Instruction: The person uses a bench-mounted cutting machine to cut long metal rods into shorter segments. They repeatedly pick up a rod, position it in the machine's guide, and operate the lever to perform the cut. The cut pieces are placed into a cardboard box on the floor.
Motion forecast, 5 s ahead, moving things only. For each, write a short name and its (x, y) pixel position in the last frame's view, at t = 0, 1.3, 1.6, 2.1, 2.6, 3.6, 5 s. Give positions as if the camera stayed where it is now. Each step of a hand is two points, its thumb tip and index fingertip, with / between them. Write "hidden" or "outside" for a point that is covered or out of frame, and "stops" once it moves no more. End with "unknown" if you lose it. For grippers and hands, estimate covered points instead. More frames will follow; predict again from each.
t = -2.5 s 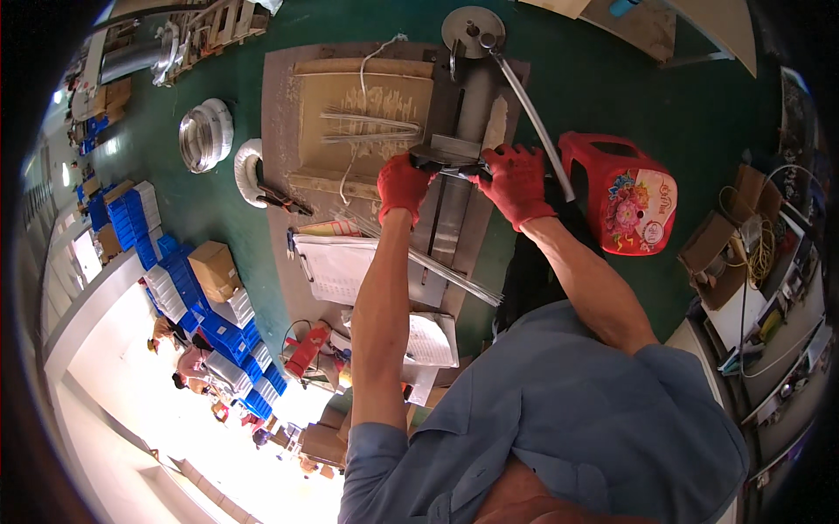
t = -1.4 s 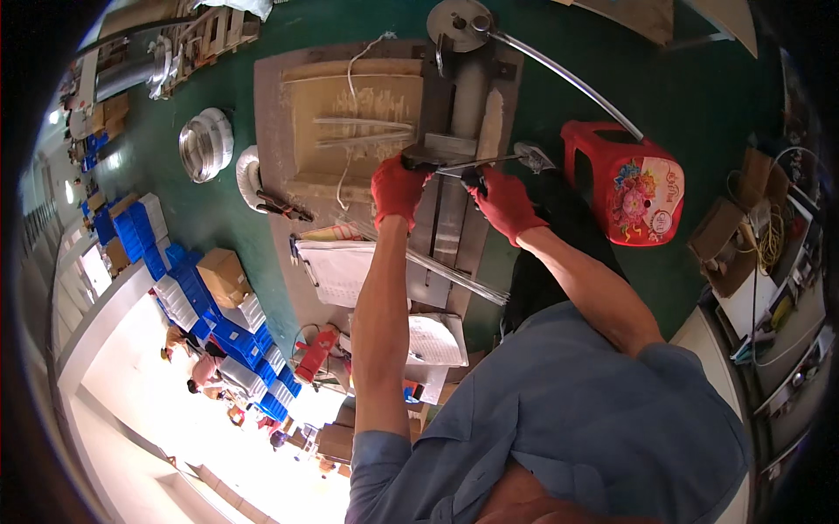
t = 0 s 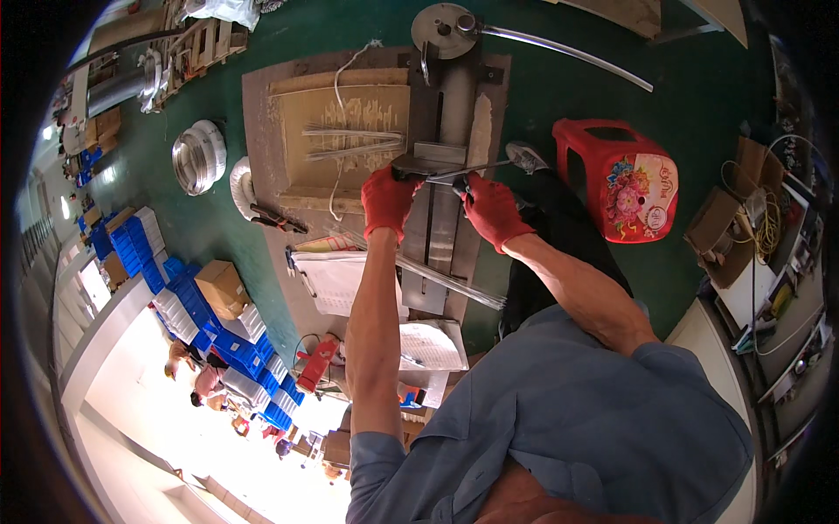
bundle of thin metal rods: (430, 274) (430, 274) (430, 274) (430, 274) (430, 274) (430, 274) (414, 268)
long thin hex key: (472, 169) (471, 169) (469, 166) (460, 174) (441, 210) (407, 210) (407, 210)
left hand: (419, 178)/(412, 178) (422, 180)/(411, 177) (423, 174)/(408, 168) (427, 172)/(409, 168) (429, 170)/(411, 165) (428, 285)/(398, 278) (450, 261)/(420, 284)
right hand: (461, 195)/(469, 189) (460, 194)/(468, 184) (470, 207)/(478, 190) (478, 179)/(478, 168) (442, 204)/(453, 196) (522, 172)/(527, 162) (548, 8)/(536, 0)

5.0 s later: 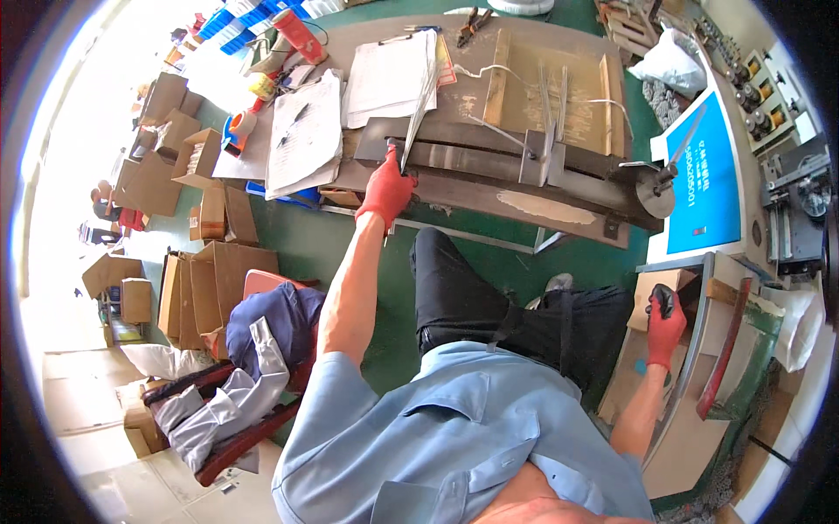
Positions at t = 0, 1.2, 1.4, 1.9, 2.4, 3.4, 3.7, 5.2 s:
bundle of thin metal rods: (412, 138) (649, 152) (690, 119) (663, 112) (688, 97) (738, 154) (730, 138) (640, 169)
left hand: (411, 179)/(386, 145) (592, 197)/(601, 172) (639, 159)/(648, 142) (613, 171)/(619, 150) (624, 174)/(629, 154) (664, 209)/(672, 202) (652, 170)/(653, 160) (604, 163)/(599, 159)
right hand: (657, 296)/(662, 286) (740, 117)/(748, 74) unknown

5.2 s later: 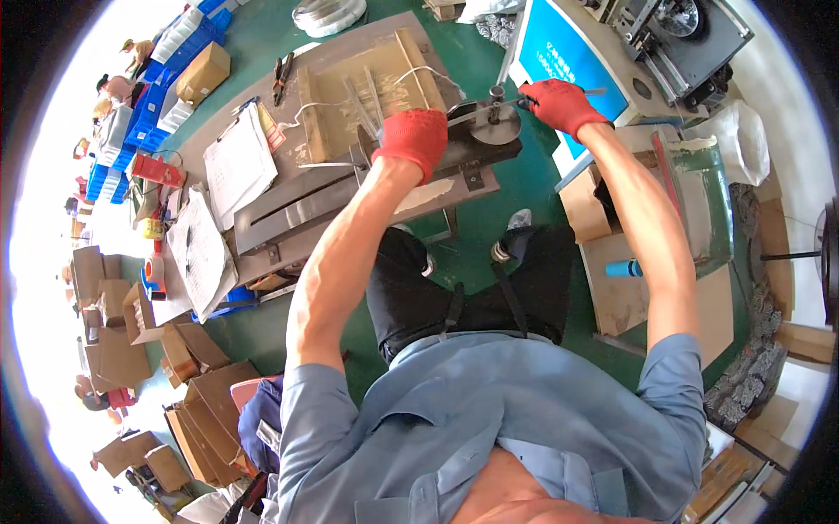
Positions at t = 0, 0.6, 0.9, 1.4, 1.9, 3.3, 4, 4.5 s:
long steel lever handle: (507, 59) (507, 59) (507, 59) (507, 59) (507, 59) (538, 81) (530, 220) (408, 206)
bundle of thin metal rods: (472, 110) (477, 120) (476, 122) (478, 119) (480, 121) (485, 119) (476, 124) (470, 127)
left hand: (431, 129)/(428, 128) (434, 142)/(436, 120) (443, 142)/(437, 131) (437, 139)/(430, 130) (440, 138)/(439, 136) (448, 137)/(447, 134) stops
right hand: (532, 100)/(529, 96) (534, 108)/(530, 101) (532, 110)/(530, 104) (530, 113)/(528, 107) (533, 116)/(529, 101) (542, 124)/(529, 102) (530, 139)/(529, 152) (473, 125)/(475, 141)

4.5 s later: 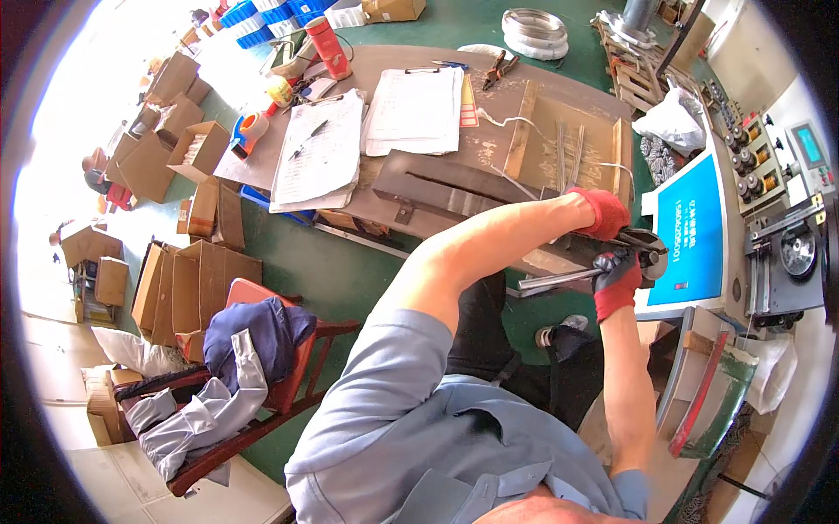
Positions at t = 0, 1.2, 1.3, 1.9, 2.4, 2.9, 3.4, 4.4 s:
long steel lever handle: (570, 276) (567, 261) (566, 260) (598, 339) (671, 303) (694, 316) (696, 319) (688, 234)
bundle of thin metal rods: (627, 241) (622, 237) (622, 236) (629, 242) (625, 177) (564, 136) (547, 163) (555, 151)
left hand: (609, 236)/(611, 230) (610, 243)/(604, 236) (610, 240)/(606, 232) (615, 249)/(614, 245) (594, 151)/(617, 150) (550, 94)/(567, 104) (550, 145)/(569, 160) (657, 251)/(680, 249)
right hand: (629, 241)/(624, 255) (625, 233)/(622, 234) (624, 232)/(622, 232) (645, 270)/(632, 283) (661, 292)/(672, 273) (661, 288)/(669, 270) (660, 288)/(669, 271) (682, 361)/(707, 343)

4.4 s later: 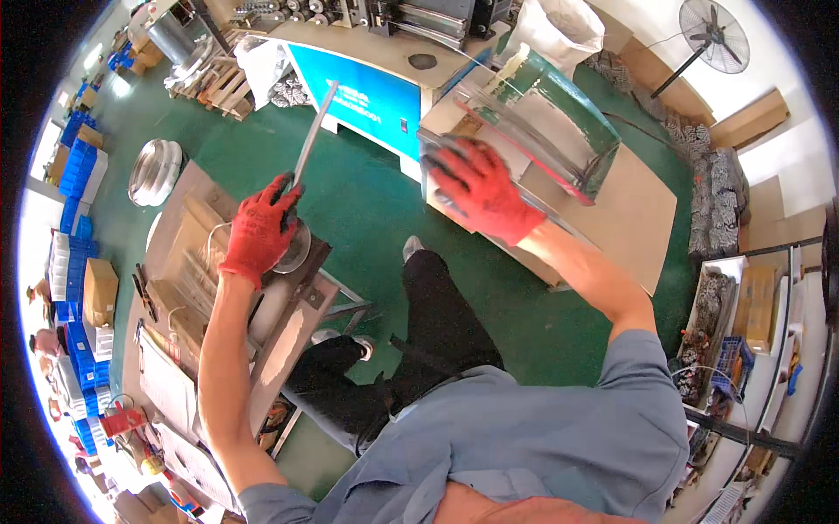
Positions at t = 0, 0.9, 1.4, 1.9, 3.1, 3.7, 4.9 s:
long steel lever handle: (308, 144) (216, 219) stops
bundle of thin metal rods: hidden hidden (510, 141) (505, 144) (184, 208) (190, 215) (162, 241)
left hand: (291, 221)/(298, 185) (402, 213)/(394, 181) (494, 124)/(504, 131) (489, 132)/(491, 130) (240, 278)/(216, 263) (256, 270)/(243, 257) (266, 279)/(253, 266)
right hand: (447, 201)/(429, 166) (483, 178)/(478, 142) (509, 136)/(518, 133) (519, 154)/(518, 141) (258, 257)/(206, 227) (159, 112)/(91, 131) unknown

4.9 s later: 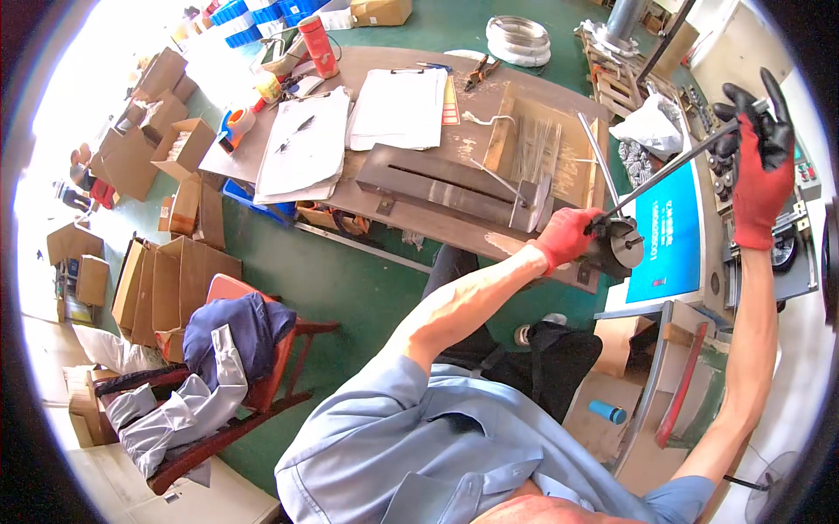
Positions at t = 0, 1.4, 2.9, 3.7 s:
bundle of thin metal rods: (669, 166) (676, 166) (606, 229) (610, 231)
left hand: (597, 232)/(604, 218) (602, 203)/(605, 193) (561, 214)/(565, 211) (578, 224)/(583, 217)
right hand: (743, 114)/(752, 95) (748, 167)/(758, 119) (647, 250)/(644, 244) (649, 252)/(647, 244)

